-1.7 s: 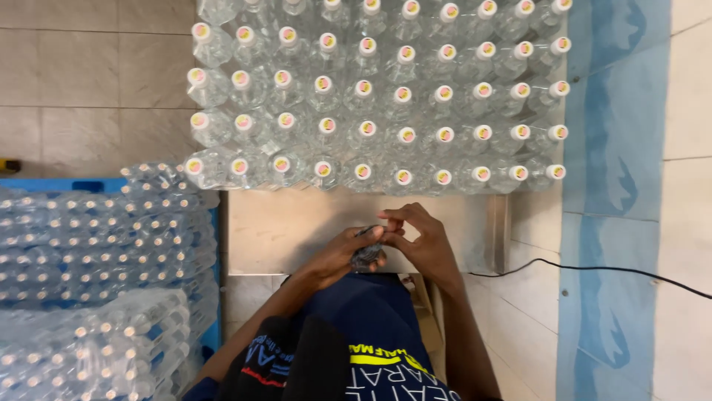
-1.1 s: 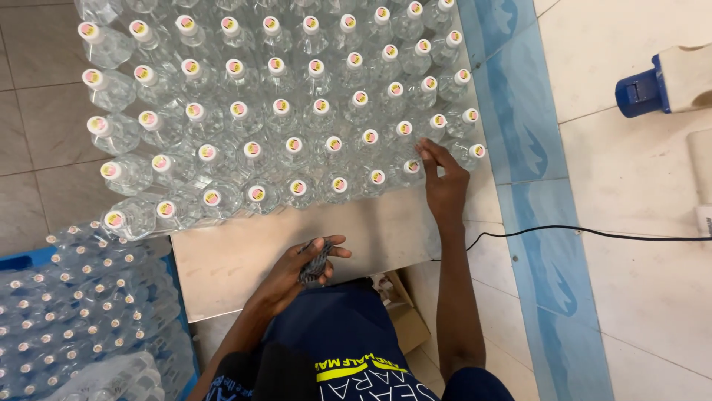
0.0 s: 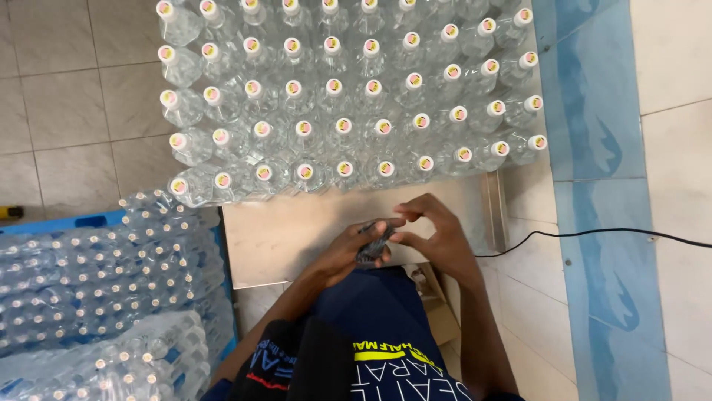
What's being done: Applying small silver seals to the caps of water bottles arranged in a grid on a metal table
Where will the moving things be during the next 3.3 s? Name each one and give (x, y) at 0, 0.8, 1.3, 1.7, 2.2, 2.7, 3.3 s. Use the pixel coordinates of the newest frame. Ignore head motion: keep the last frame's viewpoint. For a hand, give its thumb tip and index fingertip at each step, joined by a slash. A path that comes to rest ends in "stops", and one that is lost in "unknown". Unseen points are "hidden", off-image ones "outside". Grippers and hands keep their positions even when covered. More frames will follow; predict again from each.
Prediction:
bundle of silver-black cap seals: (373, 245) (363, 247) (365, 245) (390, 251) (390, 250) (381, 241) (395, 241)
small silver seal: hidden (520, 125) (507, 149) (505, 150) hidden hidden hidden
small silver seal: hidden hidden hidden hidden (458, 186) (541, 139) (541, 140)
left hand: (383, 222)/(400, 225) (369, 224)/(390, 226) (373, 221)/(393, 224) (398, 227)/(419, 232) (402, 227)/(420, 229) (391, 217)/(409, 221) (406, 217)/(417, 221)
right hand: (387, 238)/(394, 205) (524, 136)/(521, 124) (499, 158)/(508, 156) (410, 244)/(415, 222) (461, 189)/(467, 176) (556, 136)/(556, 126) (533, 147)/(569, 121)

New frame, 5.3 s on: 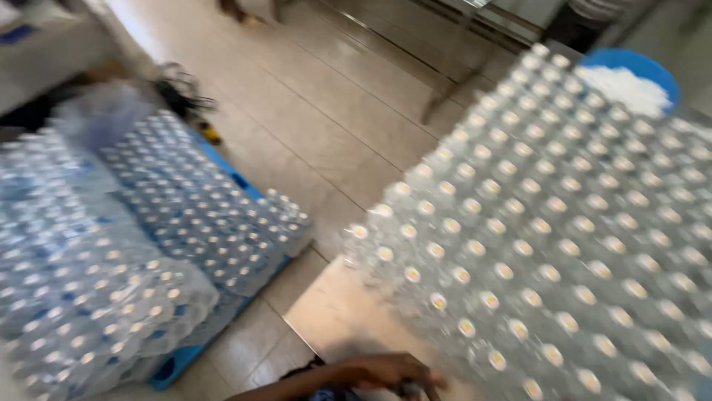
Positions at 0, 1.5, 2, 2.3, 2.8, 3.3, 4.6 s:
bundle of silver-black cap seals: (409, 389) (412, 380) (408, 376) (401, 366) outside (397, 379) (404, 361)
small silver seal: hidden hidden hidden hidden hidden (549, 395) outside
left hand: (435, 378)/(443, 390) (438, 361)/(448, 377) (433, 359)/(443, 374) (422, 347)/(437, 363) (439, 395)/outside (421, 362)/(434, 378) (421, 339)/(434, 354)

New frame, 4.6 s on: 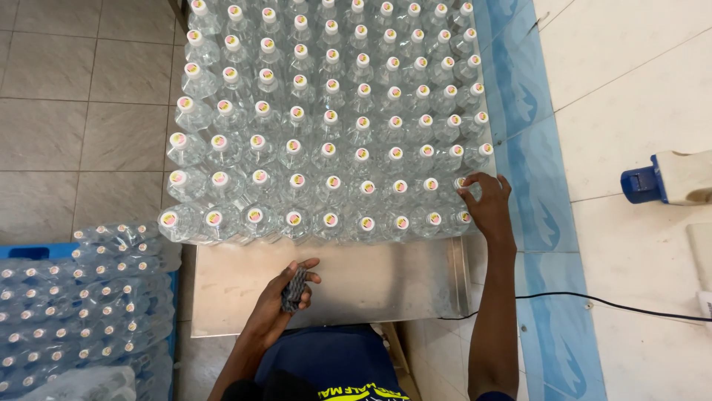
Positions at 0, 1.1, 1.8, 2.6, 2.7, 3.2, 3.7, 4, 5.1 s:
bundle of silver-black cap seals: (295, 290) (349, 306) (339, 295) (338, 295) (339, 295) (346, 295) (330, 298) (324, 299) (331, 294)
small silver seal: hidden hidden hidden hidden hidden hidden (460, 133) (458, 152) (454, 152)
left hand: (293, 263)/(317, 261) (366, 275)/(380, 294) (344, 270)/(365, 269) (345, 270)/(366, 267) (346, 268)/(367, 265) (356, 267)/(376, 274) (334, 272)/(354, 267) (327, 272)/(351, 269) (336, 269)/(355, 261)
right hand: (459, 190)/(466, 185) (362, 290)/(359, 265) (499, 138)/(489, 132) (483, 158)/(508, 128) (476, 160)/(491, 139) (360, 280)/(356, 257) (467, 135)/(462, 121) (458, 151)/(458, 144) (381, 239)/(382, 211)

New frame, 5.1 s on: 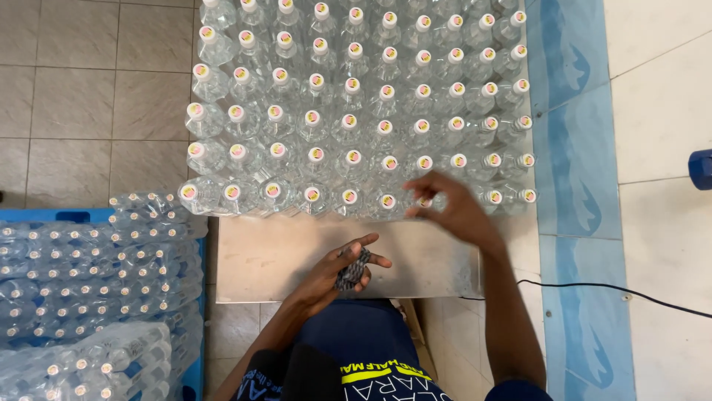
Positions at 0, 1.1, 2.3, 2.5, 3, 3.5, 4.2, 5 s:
bundle of silver-black cap seals: (352, 270) (340, 275) (343, 277) (338, 280) (329, 280) (340, 275) (359, 277) (317, 264)
small silver seal: hidden (464, 141) (457, 159) (460, 159) (458, 162) (458, 162) (458, 162) hidden
left hand: (357, 245)/(377, 237) (344, 251)/(366, 243) (349, 253)/(372, 247) (344, 256)/(367, 250) (333, 255)/(357, 249) (346, 252)/(369, 244) (368, 250)/(391, 253) (315, 246)/(331, 233)
right hand: (405, 216)/(408, 186) (471, 146)/(466, 130) (461, 166)/(457, 150) (459, 166)/(456, 152) (457, 170)/(452, 157) (459, 177)/(451, 146) (377, 251)/(374, 226) (461, 127)/(460, 120)

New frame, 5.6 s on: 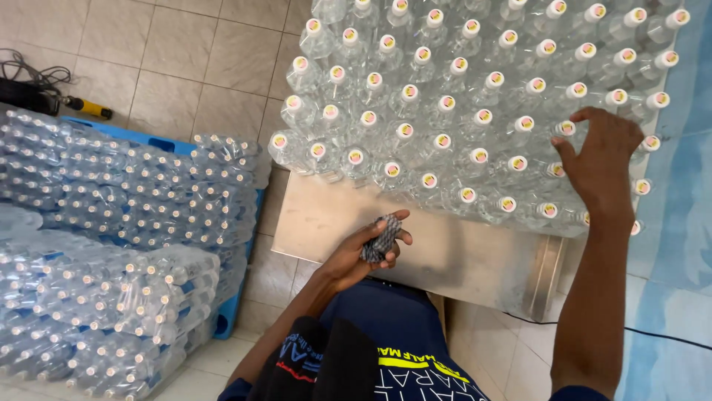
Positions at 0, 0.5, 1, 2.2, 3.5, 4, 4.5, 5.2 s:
bundle of silver-black cap seals: (379, 241) (395, 256) (391, 250) (388, 248) (381, 253) (368, 253) (364, 253) (369, 249)
small silver seal: hidden hidden (460, 194) hidden (519, 114) (531, 119) (528, 121) (526, 122)
left hand: (383, 222)/(406, 215) (403, 247)/(424, 246) (399, 236)/(421, 229) (396, 228)/(410, 227) (387, 240)/(411, 230) (373, 240)/(400, 230) (368, 241)/(395, 231) (374, 236)/(400, 227)
right hand: (556, 142)/(574, 122) (406, 253)/(408, 224) (462, 202)/(461, 182) (522, 171)/(532, 146) (528, 114)/(513, 102) (529, 132)/(533, 107) (523, 130)/(522, 115) (526, 143)/(521, 103)

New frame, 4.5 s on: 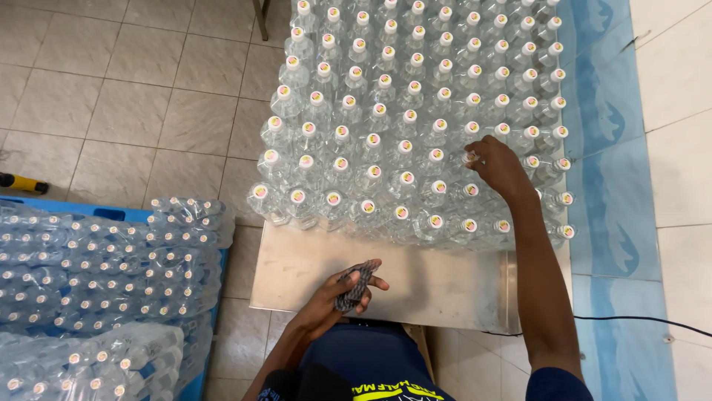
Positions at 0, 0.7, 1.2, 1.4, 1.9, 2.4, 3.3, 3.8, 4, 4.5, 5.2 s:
bundle of silver-black cap seals: (354, 287) (358, 284) (367, 285) (361, 285) (367, 283) (372, 281) (323, 286) (327, 280) (340, 279) (354, 282) (322, 283)
left hand: (357, 274)/(379, 264) (361, 270)/(382, 259) (372, 271)/(392, 262) (364, 271)/(384, 261) (371, 270)/(391, 259) (381, 263)/(400, 252) (323, 270)/(343, 257) (330, 264)/(349, 251) (342, 262)/(360, 247) (361, 267)/(377, 253) (324, 265)/(341, 250)
right hand: (469, 164)/(466, 153) (473, 175)/(463, 144) (472, 168)/(463, 157) (468, 171)/(467, 157) (465, 169)/(460, 151) (386, 266)/(384, 243) (443, 193)/(439, 188) (438, 199)/(445, 191) (434, 201)/(443, 182) (367, 269)/(367, 251) (439, 147)/(433, 145)

